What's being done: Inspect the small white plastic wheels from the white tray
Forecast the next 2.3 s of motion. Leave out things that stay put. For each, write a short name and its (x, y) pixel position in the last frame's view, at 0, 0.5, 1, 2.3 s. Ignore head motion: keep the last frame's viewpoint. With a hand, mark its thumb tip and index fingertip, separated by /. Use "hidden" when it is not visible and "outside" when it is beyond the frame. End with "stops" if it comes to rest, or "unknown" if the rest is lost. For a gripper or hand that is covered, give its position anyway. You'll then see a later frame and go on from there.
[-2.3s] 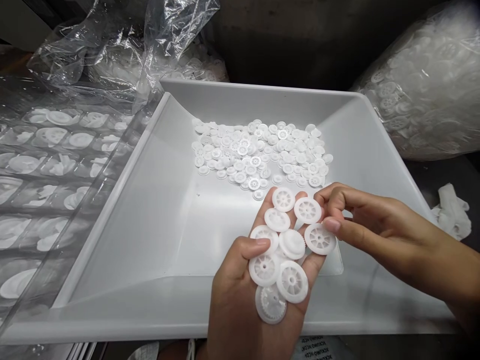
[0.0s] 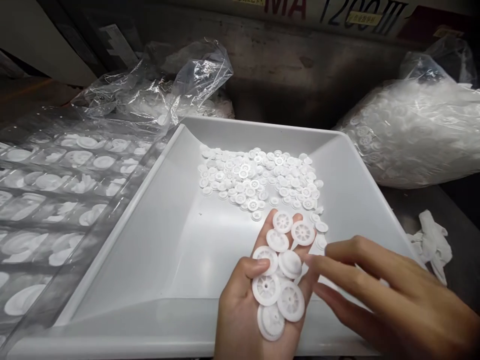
white spoked plastic wheel: (289, 264) (320, 268) stops
left hand: (269, 252)/(270, 217) (270, 254)/(275, 210) (273, 257)/(277, 217) (277, 255)/(281, 218)
right hand: (328, 286)/(308, 265) (323, 272)/(319, 255) (315, 261)/(317, 252) (312, 274)/(320, 263)

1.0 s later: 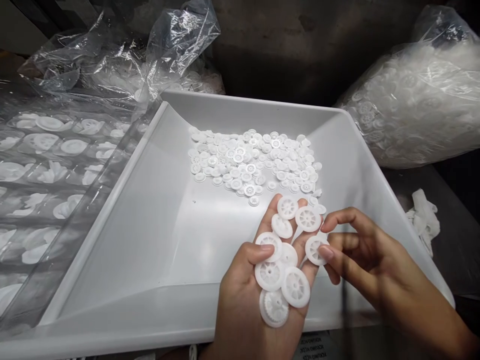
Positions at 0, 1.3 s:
right hand: (318, 243)/(318, 234) (314, 256)/(322, 245)

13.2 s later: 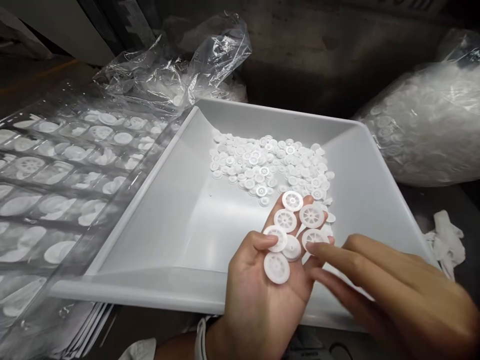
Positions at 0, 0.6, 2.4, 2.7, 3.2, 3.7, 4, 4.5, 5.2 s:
handful of white plastic wheels: (291, 235) (296, 239) (299, 241) (300, 242) (297, 241) (304, 246) (305, 248) (309, 252) (299, 250)
white spoked plastic wheel: hidden hidden hidden (369, 268) (365, 251) (323, 252) (311, 248) (314, 251) (302, 242)
white spoked plastic wheel: (293, 201) (296, 200) (296, 200) (298, 201) (296, 200) (309, 206) (307, 206) (311, 209) (340, 204)
left hand: (284, 228)/(292, 191) (282, 227)/(293, 191) (283, 235)/(294, 193) (284, 233)/(293, 194) (283, 225)/(287, 196) (293, 233)/(304, 202) (290, 236)/(299, 203) (296, 232)/(313, 198) (283, 228)/(293, 200)
right hand: (333, 279)/(318, 256) (312, 282)/(305, 261) (336, 293)/(324, 277) (364, 266)/(357, 246) (353, 265)/(347, 237) (306, 265)/(313, 232) (322, 267)/(325, 234) (311, 206)/(306, 192) (344, 209)/(339, 193)

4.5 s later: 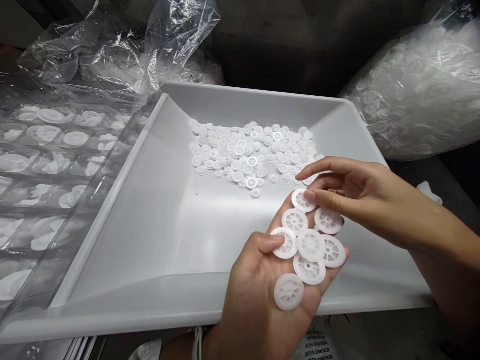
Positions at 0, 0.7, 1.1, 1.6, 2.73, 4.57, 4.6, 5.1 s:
handful of white plastic wheels: (306, 247) (295, 245) (295, 243) (297, 244) (301, 246) stops
white spoked plastic wheel: (311, 245) (298, 236) (302, 236) (304, 236) (309, 237) hidden hidden hidden
white spoked plastic wheel: (304, 200) (334, 192) (336, 213) (334, 219) hidden hidden hidden hidden
left hand: (290, 227)/(304, 187) (276, 225)/(283, 191) (279, 228)/(288, 189) (277, 227)/(288, 191) (285, 228)/(292, 191) (283, 238)/(293, 195) stops
right hand: (303, 197)/(297, 182) (338, 196)/(332, 179) (340, 208)/(344, 203) (341, 210)/(336, 208) (319, 253)/(315, 224) unknown

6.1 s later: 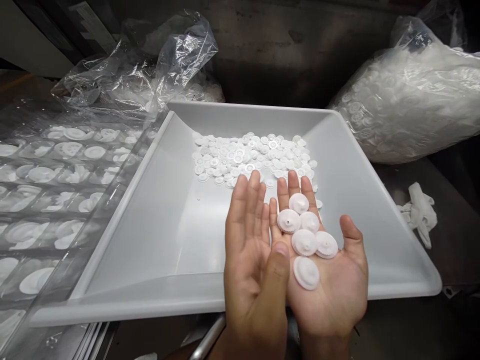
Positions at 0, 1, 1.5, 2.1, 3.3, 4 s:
handful of white plastic wheels: (305, 237) (303, 239) (300, 237) (305, 238) (255, 239) (250, 248)
left hand: (283, 234)/(244, 182) (261, 210)/(265, 188) (253, 207)/(264, 187) (268, 215)/(257, 183) (238, 213)/(252, 192) (235, 217)/(241, 212)
right hand: (351, 216)/(314, 177) (339, 221)/(302, 181) (328, 231)/(307, 184) (344, 240)/(311, 180) (270, 251)/(263, 223) (288, 242)/(288, 238)

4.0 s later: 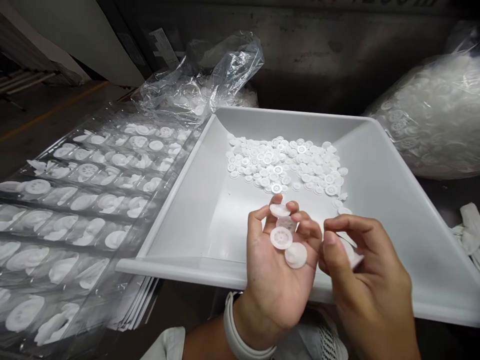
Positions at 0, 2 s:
left hand: (274, 205)/(277, 202) (115, 116)/(109, 113)

